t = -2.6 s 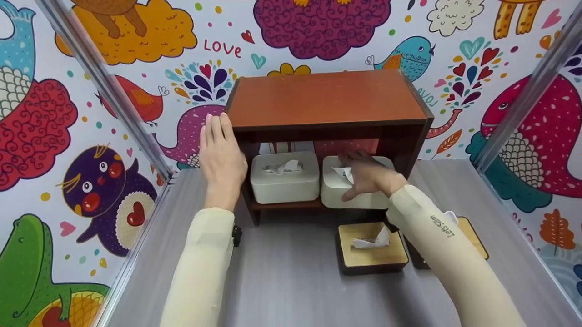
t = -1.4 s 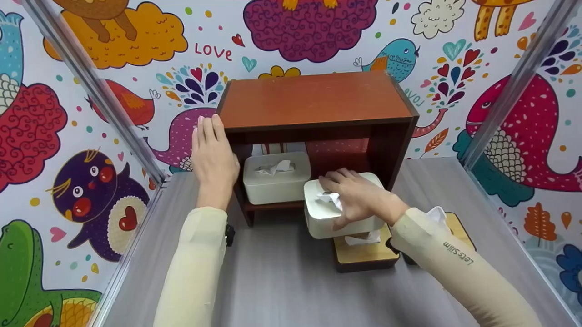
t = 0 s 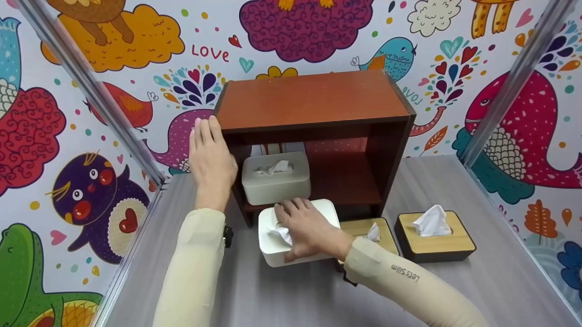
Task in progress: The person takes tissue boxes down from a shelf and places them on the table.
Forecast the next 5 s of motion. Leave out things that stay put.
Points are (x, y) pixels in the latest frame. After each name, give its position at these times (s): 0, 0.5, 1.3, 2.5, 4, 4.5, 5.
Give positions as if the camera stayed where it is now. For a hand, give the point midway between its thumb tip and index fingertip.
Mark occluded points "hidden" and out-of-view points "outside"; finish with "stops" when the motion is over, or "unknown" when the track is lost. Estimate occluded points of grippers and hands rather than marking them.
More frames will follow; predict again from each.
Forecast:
white tissue box: (299, 232) (289, 239) (291, 245) stops
left hand: (218, 140) (219, 140) (219, 139) (218, 139) (220, 138) (223, 144) (257, 177)
right hand: (279, 237) (270, 243) (275, 248) (276, 250) (366, 203) (404, 190) (409, 160)

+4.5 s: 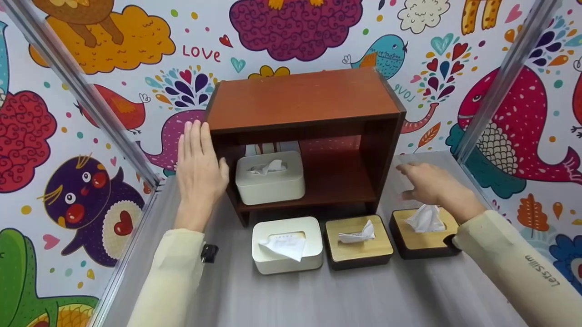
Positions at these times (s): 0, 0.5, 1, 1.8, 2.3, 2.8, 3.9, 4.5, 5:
white tissue box: (270, 177) (270, 177) (270, 177) (270, 176) (271, 176) (273, 178) (271, 186) (274, 188) (269, 197)
left hand: (215, 145) (250, 177) (260, 185) (267, 173) (273, 169) (277, 175) (277, 182) (280, 187) (274, 197)
right hand: (396, 187) (401, 157) (400, 127) (386, 122) stops

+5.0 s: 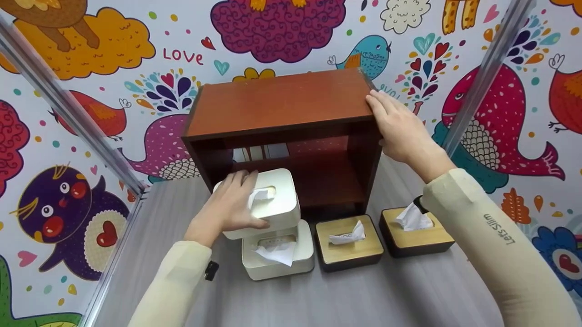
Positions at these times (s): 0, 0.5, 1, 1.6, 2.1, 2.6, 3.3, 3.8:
white tissue box: (257, 202) (236, 213) (207, 223) (190, 239) (193, 258) (199, 263) (200, 261) hidden
left hand: (262, 202) (240, 212) (213, 222) (195, 238) (200, 258) stops

